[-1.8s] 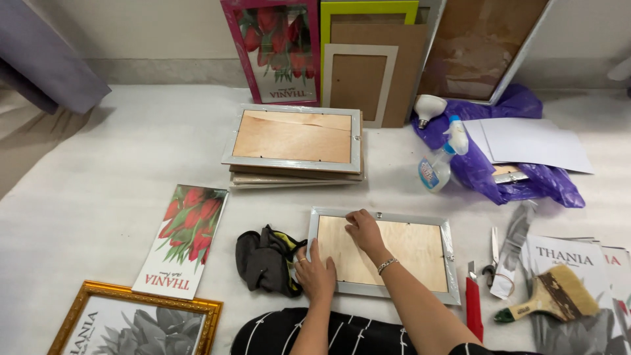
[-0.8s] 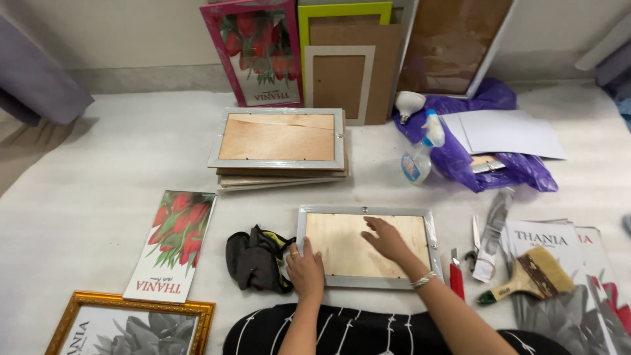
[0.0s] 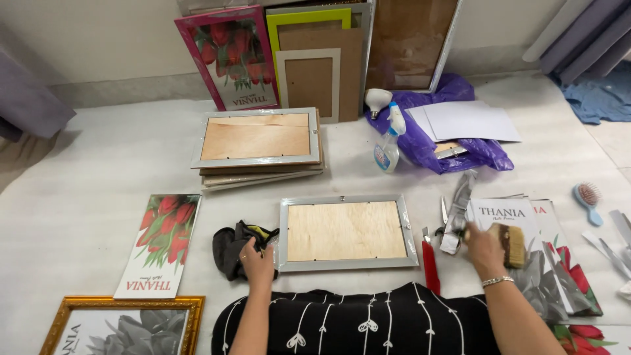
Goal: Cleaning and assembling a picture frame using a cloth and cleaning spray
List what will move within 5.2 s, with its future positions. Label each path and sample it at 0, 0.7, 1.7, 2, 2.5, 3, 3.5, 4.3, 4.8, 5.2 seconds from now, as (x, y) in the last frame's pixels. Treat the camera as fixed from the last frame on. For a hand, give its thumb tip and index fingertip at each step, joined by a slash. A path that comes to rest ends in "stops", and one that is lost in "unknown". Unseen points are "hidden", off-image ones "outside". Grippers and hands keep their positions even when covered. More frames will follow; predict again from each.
wide paintbrush with green-tipped handle: (501, 244) (421, 237) (407, 233) (403, 186) (405, 189) (339, 248) (306, 248) (280, 198) (383, 201) (292, 205)
left hand: (272, 247)/(255, 239) (271, 250)/(265, 248) (273, 250)/(268, 248) (273, 251)/(269, 249) (273, 250)/(268, 248) (272, 250)/(269, 248) (247, 246)/(243, 245) (251, 247)/(246, 245) stops
right hand: (467, 237)/(467, 222) (419, 230)/(430, 230) (402, 224)/(404, 220) (397, 193)/(396, 186) (403, 195)/(403, 188) (335, 255)/(338, 248) (304, 238)/(303, 234) (288, 208)/(281, 204) (396, 208)/(388, 201) (303, 216)/(295, 210)

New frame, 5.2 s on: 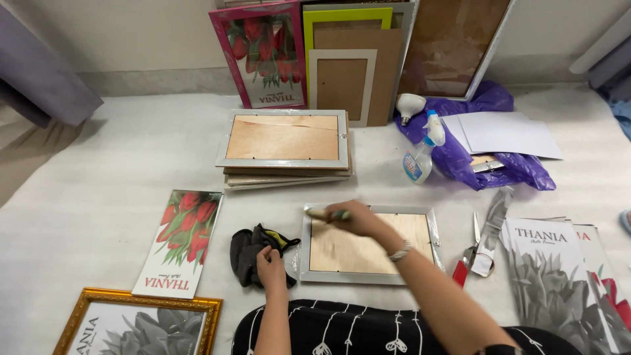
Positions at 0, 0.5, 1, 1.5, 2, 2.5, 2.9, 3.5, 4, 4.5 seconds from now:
wide paintbrush with green-tipped handle: (324, 214) (418, 223) (319, 228) (438, 231) (376, 256) (425, 260) (451, 249) (360, 216) (496, 232) (497, 248)
left hand: (275, 251)/(270, 248) (275, 250)/(271, 247) (275, 251)/(271, 248) (277, 251)/(273, 248) (277, 250)/(273, 246) (276, 251)/(272, 247) (277, 250)/(273, 247) (291, 255)/(291, 249) (298, 257)/(294, 248) (303, 260)/(294, 247)
right hand: (332, 225)/(324, 218) (430, 234)/(422, 220) (318, 226)/(319, 217) (418, 230)/(427, 231) (381, 253)/(381, 245) (426, 258)/(427, 250) (451, 247)/(452, 239) (365, 212)/(364, 206) (492, 249)/(482, 239) (447, 258)/(439, 245)

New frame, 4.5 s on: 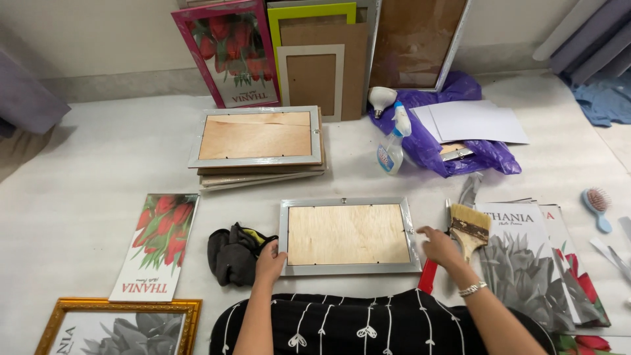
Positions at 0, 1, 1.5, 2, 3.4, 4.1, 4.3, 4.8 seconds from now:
gold picture frame with grey and plywood back: (347, 235) (351, 218) (353, 219) (345, 228) stops
left hand: (285, 255)/(276, 243) (277, 248)/(272, 226) (273, 246)/(269, 226) (275, 243)/(269, 236) (282, 250)/(272, 249) (277, 253)/(271, 247) (259, 243)/(255, 234) (260, 240)/(257, 236)
right hand: (423, 245)/(416, 233) (424, 217)/(428, 207) (445, 211)/(430, 214) (416, 234)/(413, 218) (403, 246)/(407, 237) (400, 248)/(407, 238) (400, 243)/(409, 234) (403, 162)/(407, 154)

